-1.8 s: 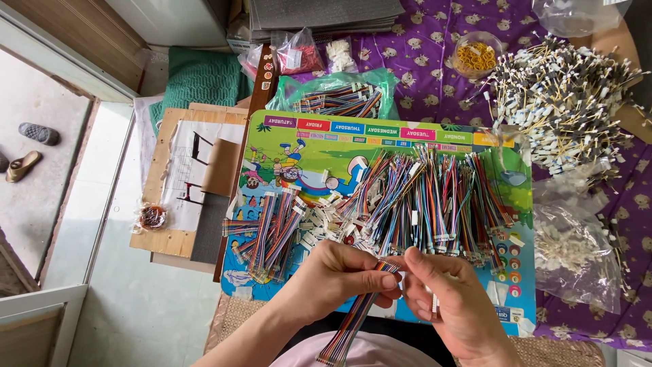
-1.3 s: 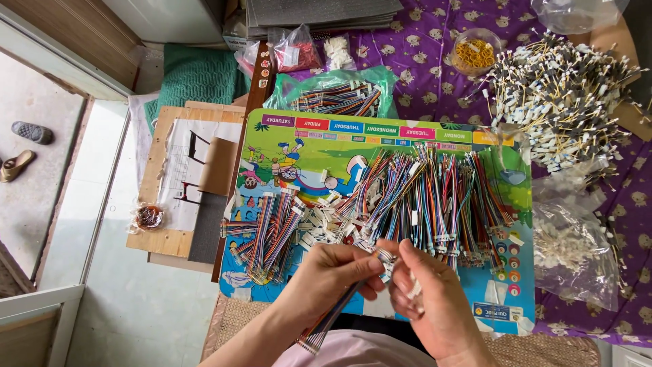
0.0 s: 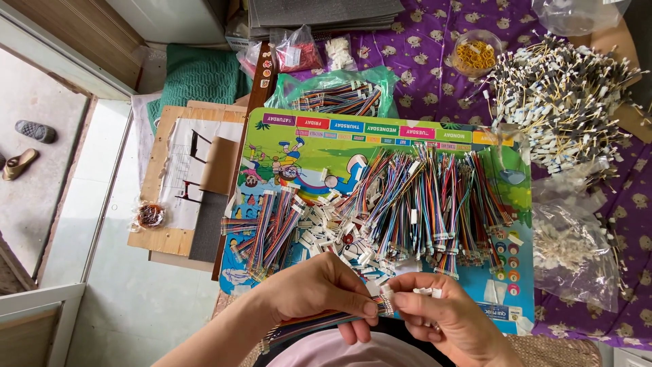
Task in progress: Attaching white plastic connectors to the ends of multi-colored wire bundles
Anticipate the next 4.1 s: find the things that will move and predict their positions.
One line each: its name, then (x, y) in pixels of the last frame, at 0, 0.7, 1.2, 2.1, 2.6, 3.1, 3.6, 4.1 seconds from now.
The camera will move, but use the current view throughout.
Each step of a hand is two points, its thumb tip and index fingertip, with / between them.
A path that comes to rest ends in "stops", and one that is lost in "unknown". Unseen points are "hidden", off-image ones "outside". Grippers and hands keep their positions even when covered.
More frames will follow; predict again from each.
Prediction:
multi-colored wire bundle: (324, 319) (317, 311) (317, 309) (322, 305) (320, 297) (326, 292) (288, 236) (292, 229)
handful of white connectors: (428, 298) (427, 297) (426, 298) (419, 299) (414, 293) (408, 290) (488, 273) (466, 248)
white plastic connector: (387, 299) (385, 302) (385, 303) (381, 293) (375, 285) (371, 279) (309, 199) hidden
left hand: (376, 313)/(375, 323) (373, 314)/(366, 324) (373, 317)/(365, 324) (375, 303)/(363, 319) (367, 292)/(355, 311) (366, 288)/(353, 310) (304, 214)/(300, 205) (367, 239)/(373, 240)
right hand: (395, 300)/(388, 291) (393, 303)/(386, 298) (387, 307)/(383, 300) (379, 295)/(378, 296) (375, 291)/(375, 288) (373, 283)/(370, 277) (464, 249)/(455, 252) (442, 236)/(446, 242)

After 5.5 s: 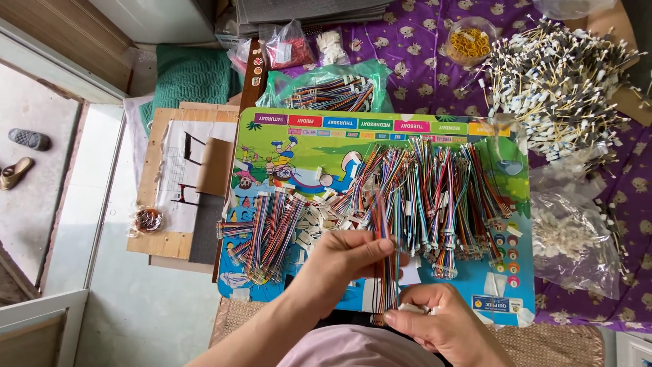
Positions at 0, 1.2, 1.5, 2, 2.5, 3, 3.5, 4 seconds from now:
multi-colored wire bundle: (385, 263) (366, 304) (364, 307) (349, 297) (353, 296) (349, 299) (350, 317) (340, 318)
handful of white connectors: (413, 309) (435, 287) (434, 289) (428, 292) (429, 288) (439, 306) (443, 288) (436, 299)
left hand: (393, 250)/(401, 257) (401, 275)/(404, 284) (401, 277)/(401, 290) (394, 268)/(391, 283) (393, 271)/(395, 285) (388, 276)/(386, 292) (394, 290)/(391, 308) (389, 308)/(385, 322)
right hand: (384, 316)/(390, 328) (407, 246)/(389, 249) (407, 248)/(389, 252) (401, 251)/(384, 249) (415, 258)/(385, 240) (409, 268)/(405, 286) (398, 268)/(397, 275) (397, 308)/(395, 292)

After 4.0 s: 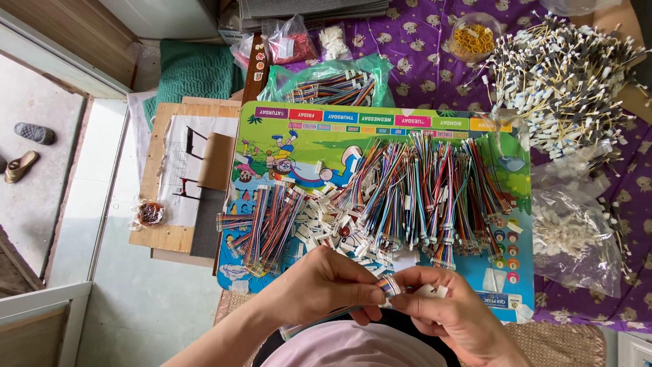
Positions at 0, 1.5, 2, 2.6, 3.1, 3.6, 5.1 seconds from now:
multi-colored wire bundle: (336, 310) (325, 296) (327, 302) (326, 303) (325, 292) (308, 286) (289, 210)
handful of white connectors: (432, 293) (438, 293) (435, 298) (428, 296) (419, 291) (404, 283) (498, 313)
white plastic connector: (393, 285) (395, 291) (393, 302) (388, 289) (379, 280) (360, 270) (308, 182)
left hand: (384, 299)/(380, 313) (376, 306)/(368, 313) (375, 313)/(366, 322) (379, 298)/(365, 313) (368, 289)/(355, 307) (353, 286)/(337, 305) (395, 203)/(398, 210)
right hand: (393, 301)/(392, 285) (398, 298)/(392, 291) (394, 307)/(387, 301) (386, 294)/(388, 287) (377, 291)/(374, 285) (365, 281)/(363, 273) (474, 276)/(471, 297)

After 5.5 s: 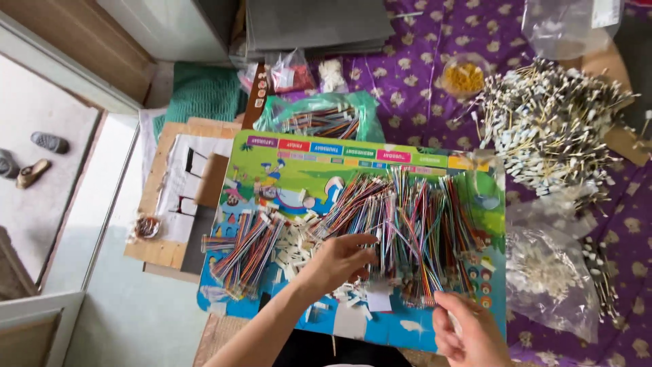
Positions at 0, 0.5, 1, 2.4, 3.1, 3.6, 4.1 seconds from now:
multi-colored wire bundle: (420, 255) (411, 256) (381, 264) (346, 321) (331, 315) (327, 333) (315, 324)
handful of white connectors: (455, 326) (439, 336) (421, 329) (416, 311) (409, 303) (399, 320) (403, 319)
left hand: (373, 249)/(376, 236) (364, 226)/(366, 234) (390, 285)/(397, 286) (384, 296)/(383, 303) (368, 288)/(373, 298) (364, 321)/(367, 332) (349, 318)/(350, 329)
right hand: (440, 294)/(451, 322) (425, 300)/(419, 310) (386, 310)/(387, 322) (398, 273)/(381, 279) (408, 270)/(377, 261) (378, 300)/(377, 298) (367, 314)/(362, 307)

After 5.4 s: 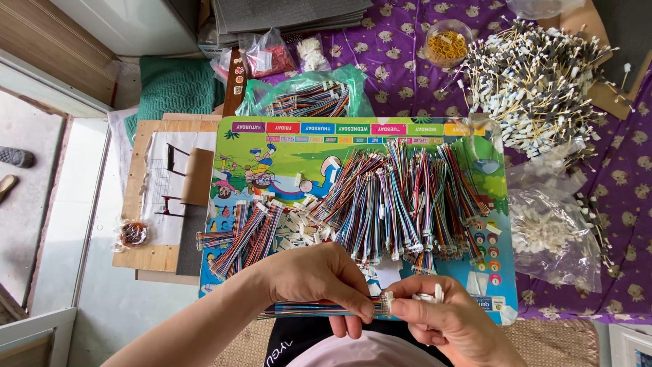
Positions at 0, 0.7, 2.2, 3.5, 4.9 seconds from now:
multi-colored wire bundle: (321, 308) (320, 306) (316, 300) (263, 241) (263, 241)
handful of white connectors: (429, 298) (422, 297) (403, 290) (468, 257) (463, 264)
white plastic connector: (388, 303) (382, 301) (367, 290) (277, 203) (277, 203)
left hand: (372, 315)/(370, 323) (371, 311)/(364, 317) (357, 295)/(349, 320) (371, 247)/(377, 242) (414, 262)/(408, 280)
right hand: (393, 306)/(389, 299) (381, 300)/(383, 299) (368, 296)/(370, 293) (444, 243)/(451, 245) (418, 250)/(411, 271)

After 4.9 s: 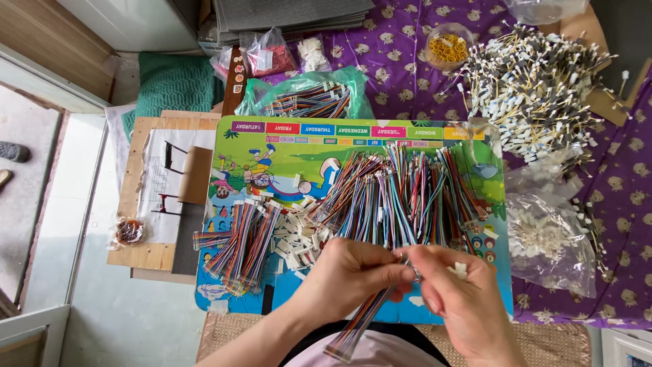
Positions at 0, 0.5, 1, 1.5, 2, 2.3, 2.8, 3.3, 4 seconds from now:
multi-colored wire bundle: (367, 311) (359, 318) (354, 317) (350, 319) (346, 318) (346, 316) (340, 304) (334, 319) (318, 309)
handful of white connectors: (457, 271) (444, 280) (438, 281) (432, 275) (420, 296) (418, 299) (418, 298) (411, 301) (418, 312)
white plastic connector: hidden hidden hidden hidden hidden hidden hidden (385, 276) (387, 300)
left hand: (409, 270)/(403, 287) (393, 288)/(394, 294) (387, 287)/(388, 296) (388, 286)/(390, 295) (386, 283)/(384, 294) (385, 284)/(384, 294) (375, 271)/(379, 282) (377, 301)/(377, 313) (370, 308)/(368, 321)
right hand: (413, 257)/(406, 277) (408, 256)/(396, 276) (400, 257)/(376, 269) (395, 256)/(380, 271) (407, 255)/(373, 265) (405, 258)/(373, 268) (419, 259)/(392, 264) (386, 286)/(371, 264) (395, 303)/(385, 294)

